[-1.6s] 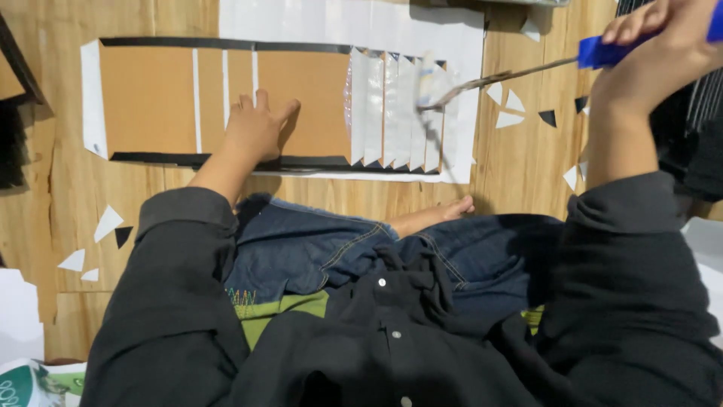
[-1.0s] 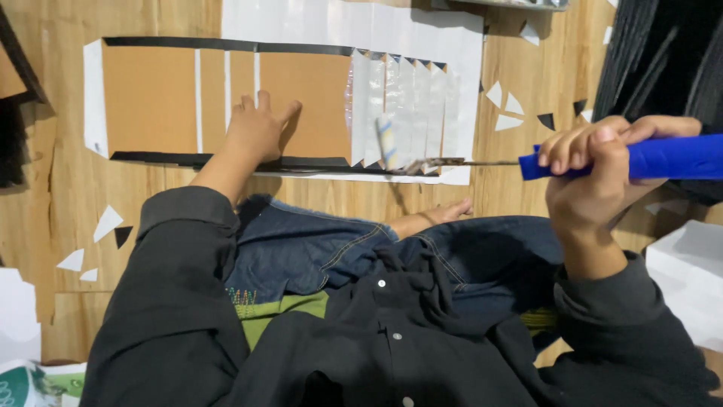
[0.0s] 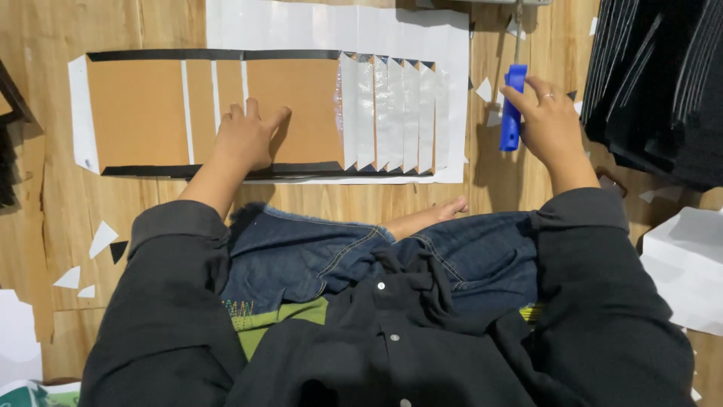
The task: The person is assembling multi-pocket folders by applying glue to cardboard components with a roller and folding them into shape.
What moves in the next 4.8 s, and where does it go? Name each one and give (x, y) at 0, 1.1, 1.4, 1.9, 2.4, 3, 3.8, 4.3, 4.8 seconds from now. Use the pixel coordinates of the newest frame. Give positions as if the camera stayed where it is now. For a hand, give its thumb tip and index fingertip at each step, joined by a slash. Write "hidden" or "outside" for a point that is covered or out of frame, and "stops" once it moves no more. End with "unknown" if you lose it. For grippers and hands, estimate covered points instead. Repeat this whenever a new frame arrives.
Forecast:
stack of brown cardboard folders with white flaps: (258, 115) (258, 115) (258, 115) (258, 115) (258, 115) (258, 115) (263, 112) (262, 110) (270, 108)
left hand: (260, 149)/(284, 109) (269, 143)/(268, 115) (276, 150)/(283, 130) (276, 156)/(290, 120) (283, 167)/(293, 125) (328, 186)/(347, 123) (323, 187)/(331, 117) (320, 184)/(322, 113) (271, 140)/(265, 89)
right hand: (522, 117)/(505, 85) (338, 220)/(370, 220) (361, 203)/(371, 201) (455, 151)/(456, 154) (450, 160)/(449, 160) (450, 160)/(450, 153) (436, 155)/(442, 156) (387, 187)/(405, 185) (355, 179)/(364, 173)

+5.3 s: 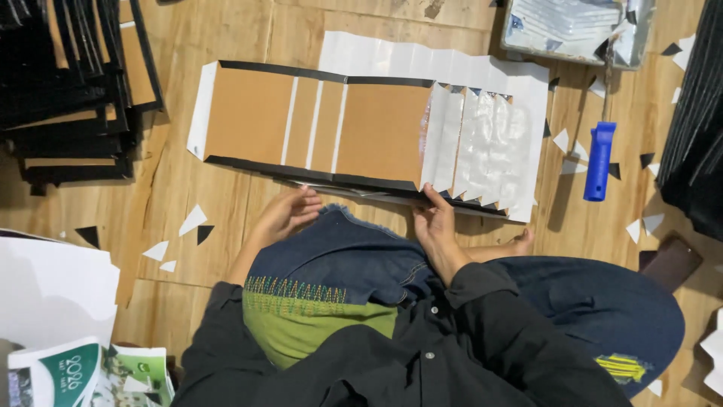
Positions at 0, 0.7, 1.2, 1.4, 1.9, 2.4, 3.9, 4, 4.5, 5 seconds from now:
left hand: (307, 188)/(316, 193) (298, 166)/(314, 173) (322, 183)/(322, 200) (355, 178)/(350, 161) (384, 196)/(406, 147) (360, 192)/(400, 152) (369, 182)/(424, 159) (374, 181)/(424, 159) (386, 180)/(421, 162) (383, 164)/(413, 162)
right hand: (423, 184)/(426, 189) (415, 178)/(442, 195) (417, 188)/(422, 191) (413, 204)/(424, 199) (405, 206)/(419, 199) (405, 198)/(428, 197) (383, 198)/(385, 195) (386, 192)/(384, 192) (386, 188)/(387, 183) (386, 192)/(391, 186)

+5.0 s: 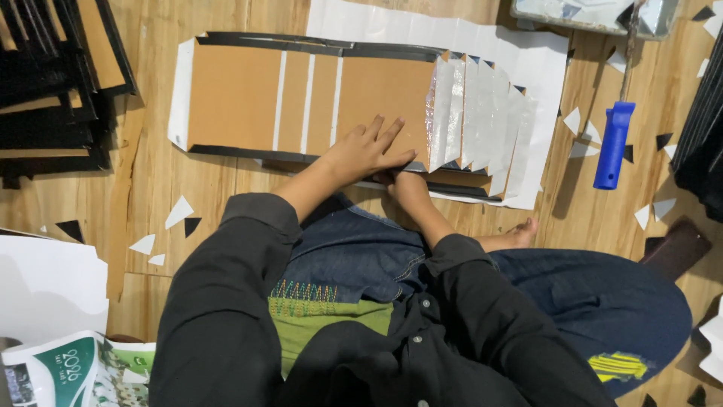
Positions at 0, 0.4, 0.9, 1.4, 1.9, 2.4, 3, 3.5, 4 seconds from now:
stack of brown cardboard folders with white flaps: (348, 110) (348, 110) (350, 114) (348, 115) (348, 119) (350, 118) (354, 120) (353, 113) (342, 127)
left hand: (380, 153)/(414, 152) (366, 159)/(413, 152) (379, 161)/(407, 164) (376, 166)/(404, 168) (374, 174)/(402, 173) (374, 187)/(410, 162) (381, 189)/(408, 158) (216, 174)/(224, 172) (264, 156)/(289, 153)
right hand: (385, 181)/(389, 175) (391, 185)/(391, 190) (394, 209)/(397, 189) (396, 211)/(399, 192) (436, 200)/(435, 195) (438, 200)/(442, 195) (407, 195)/(430, 189) (407, 177)/(420, 182) (406, 182)/(414, 187)

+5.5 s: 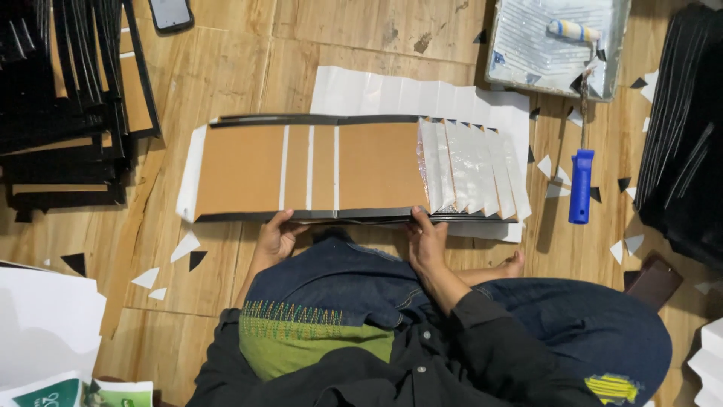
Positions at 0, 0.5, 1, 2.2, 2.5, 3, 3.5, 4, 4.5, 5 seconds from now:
stack of brown cardboard folders with white flaps: (350, 170) (296, 118) (227, 122) (250, 56) stops
left hand: (292, 211)/(294, 213) (245, 200)/(244, 198) (241, 184)/(244, 180) (266, 102)/(296, 112) (298, 113)/(293, 110) (283, 122)/(259, 99) (328, 162)/(317, 121) (316, 193)/(324, 158) stops
right hand: (414, 206)/(428, 209) (370, 124)/(385, 118) (336, 101)/(359, 85) (384, 207)/(377, 182) (388, 206)/(380, 182) (486, 178)/(480, 162) outside outside outside outside

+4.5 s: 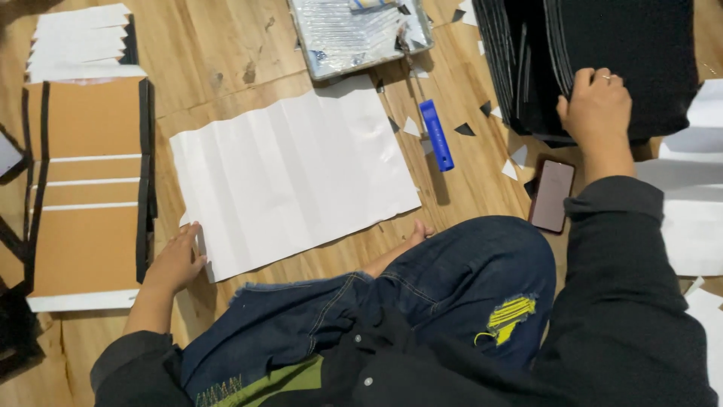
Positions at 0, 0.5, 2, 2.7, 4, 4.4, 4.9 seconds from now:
left hand: (203, 258)/(195, 224) (197, 265)/(186, 231) (172, 238)/(175, 241) (150, 268)/(150, 264) (288, 223)/(272, 178) (290, 219)/(292, 176) (294, 221)/(290, 180)
right hand: (562, 97)/(591, 72) (576, 95)/(600, 82) (526, 135)/(547, 108) (438, 142)/(453, 117) (327, 195)/(318, 173) (311, 202)/(304, 181) (336, 181)/(333, 164)

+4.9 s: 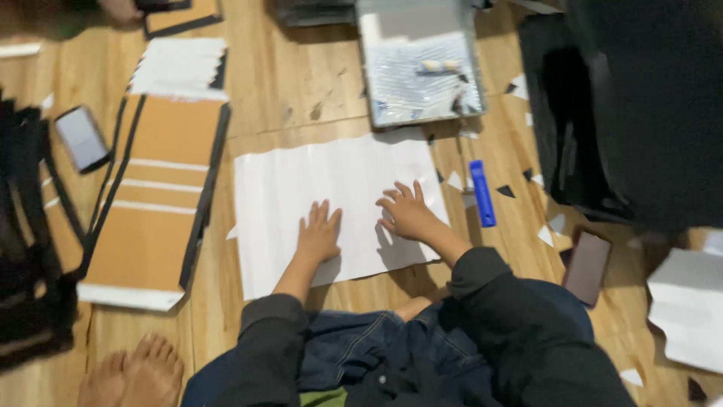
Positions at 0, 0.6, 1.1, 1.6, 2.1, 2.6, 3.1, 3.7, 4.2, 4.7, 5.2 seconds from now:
smartphone with pinkish screen and dark red case: (587, 267) (587, 267) (587, 267) (622, 296) outside stops
bunch of black folder covers: (661, 107) (661, 107) (661, 107) (661, 107) (661, 107) (649, 113) (659, 112) (670, 120) (650, 131) (656, 131) (660, 131)
left hand: (336, 249)/(339, 211) (365, 213)/(374, 181) (598, 207)/(645, 182) (601, 206)/(638, 182) (608, 196)/(636, 180) (607, 195)/(627, 181) (631, 195)/(633, 180) (609, 178)/(637, 154) (607, 187)/(599, 187) (672, 204)/(618, 203) (686, 179)/(642, 191)
right hand: (384, 219)/(383, 202) (624, 217)/(665, 188) (629, 211)/(653, 190) (577, 292)/(592, 275) (643, 261)/(662, 252) (643, 201)/(661, 177) (637, 199)/(664, 169) (696, 204)/(689, 184) (679, 236)/(677, 213) (671, 245)/(672, 213) (642, 236)/(669, 207)

